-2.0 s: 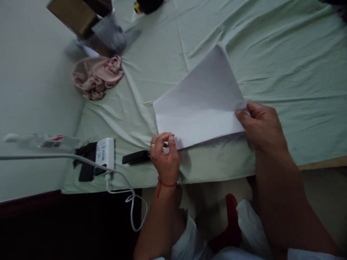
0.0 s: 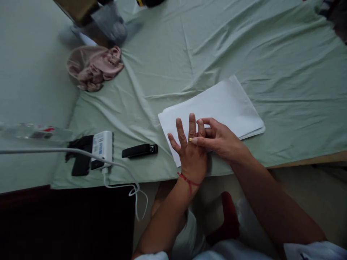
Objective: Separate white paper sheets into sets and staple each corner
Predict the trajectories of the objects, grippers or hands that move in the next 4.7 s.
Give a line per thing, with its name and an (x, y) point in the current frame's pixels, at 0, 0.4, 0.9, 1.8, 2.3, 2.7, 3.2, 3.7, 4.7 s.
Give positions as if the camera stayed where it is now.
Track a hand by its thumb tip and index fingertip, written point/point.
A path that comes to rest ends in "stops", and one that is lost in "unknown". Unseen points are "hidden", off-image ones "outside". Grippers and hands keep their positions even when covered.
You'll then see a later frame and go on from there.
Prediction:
stack of white paper sheets: (211, 116) (211, 116) (211, 116) (216, 119) (227, 110) (234, 94) (229, 116) (230, 107) (223, 121)
left hand: (203, 138)/(203, 118) (204, 139)/(206, 121) (201, 140)/(206, 123) (201, 142)/(210, 134) (172, 124)/(155, 118) (180, 128)/(173, 125) (176, 140)/(167, 133) (184, 140)/(175, 130) (184, 132)/(177, 126)
right hand: (190, 140)/(194, 125) (192, 140)/(194, 127) (201, 131)/(202, 127) (243, 114)/(244, 115) (258, 110)/(260, 106) (265, 110)/(265, 102) (260, 122)/(270, 113) (256, 111)/(262, 114) (268, 93)/(271, 111)

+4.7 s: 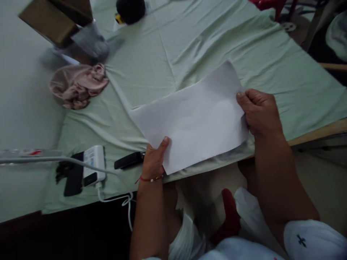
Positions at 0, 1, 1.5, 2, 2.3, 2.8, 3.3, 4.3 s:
stack of white paper sheets: (195, 121) (196, 122) (196, 121) (188, 114) (193, 104) (199, 99) (201, 99) (195, 106)
left hand: (169, 136)/(165, 131) (163, 132)/(163, 136) (162, 131)/(161, 137) (155, 134)/(155, 139) (161, 137)/(162, 143) (163, 136)/(157, 144) (161, 134)/(157, 147) (157, 133)/(160, 138)
right hand: (235, 92)/(241, 107) (225, 114)/(227, 118) (224, 112)/(227, 116) (221, 119)/(226, 122) (223, 111)/(230, 112) (225, 104)/(234, 107) (228, 105)/(234, 105) (223, 106)/(229, 108)

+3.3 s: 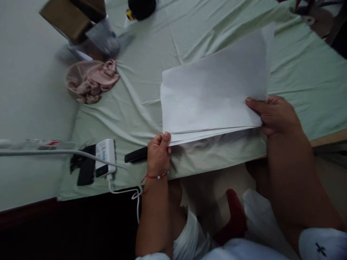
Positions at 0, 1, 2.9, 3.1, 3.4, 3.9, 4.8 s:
stack of white paper sheets: (216, 94) (209, 101) (208, 107) (202, 107) (205, 107) (211, 106) (213, 100)
left hand: (172, 129)/(167, 143) (168, 128)/(169, 133) (175, 140)/(169, 138) (179, 143)/(173, 135) (177, 138)/(172, 131) (177, 143)/(170, 134) (172, 138)/(169, 132)
right hand: (242, 101)/(249, 102) (237, 103)/(244, 105) (241, 113)/(247, 107) (238, 123)/(242, 110) (245, 102)/(246, 110) (240, 125)/(247, 110) (242, 111)/(252, 105)

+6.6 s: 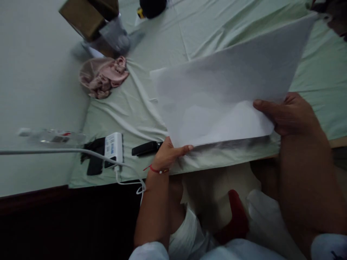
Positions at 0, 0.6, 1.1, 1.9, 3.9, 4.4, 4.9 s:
stack of white paper sheets: (225, 94) (218, 104) (217, 106) (219, 104) hidden (215, 106) (214, 99)
left hand: (195, 145)/(187, 141) (190, 147)/(175, 127) (185, 146)/(175, 131) (180, 142)/(169, 129) unknown
right hand: (251, 104)/(258, 100) (245, 106)/(249, 102) (244, 107)/(247, 105) (246, 107)/(249, 106) unknown

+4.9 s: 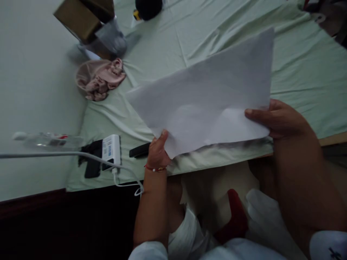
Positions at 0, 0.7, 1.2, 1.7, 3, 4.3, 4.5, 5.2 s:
stack of white paper sheets: (209, 100) (208, 108) (201, 100) (208, 94) (197, 103) (191, 107) (191, 106) (210, 87)
left hand: (165, 129)/(168, 124) (170, 127)/(169, 123) (162, 130)/(157, 125) (167, 129)/(165, 129) (172, 138)/(169, 138) (143, 140)/(147, 134) (147, 141)/(151, 136) (138, 138)/(142, 129)
right hand: (242, 114)/(244, 111) (237, 118)/(239, 117) (238, 117)/(238, 112) (238, 113)/(242, 112) (229, 114)/(232, 114) (213, 118)/(215, 122) (211, 118)/(214, 120) (241, 102)/(248, 100)

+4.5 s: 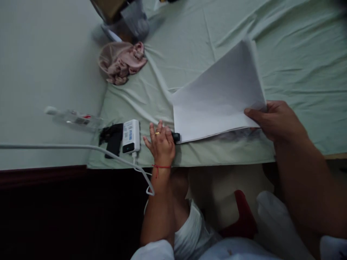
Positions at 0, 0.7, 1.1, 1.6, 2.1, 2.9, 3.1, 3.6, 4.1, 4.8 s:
stack of white paper sheets: (221, 98) (249, 78) (267, 82) (271, 85) (265, 83) (257, 76) (257, 84) (242, 106) (236, 103) (244, 120)
left hand: (167, 130)/(170, 125) (170, 124)/(172, 116) (205, 121)/(202, 120) (216, 120)/(206, 127) (203, 114)/(203, 121) (201, 123)/(191, 121) (198, 125)/(185, 118) (204, 128)/(193, 121) (201, 126)/(193, 123) (202, 136)/(196, 131)
right hand: (242, 113)/(245, 116) (284, 97)/(293, 96) (295, 99)/(302, 101) (301, 95)/(306, 94) (297, 95)/(302, 93) (302, 103)/(311, 91) (298, 110)/(308, 95) (287, 122)/(300, 105) unknown

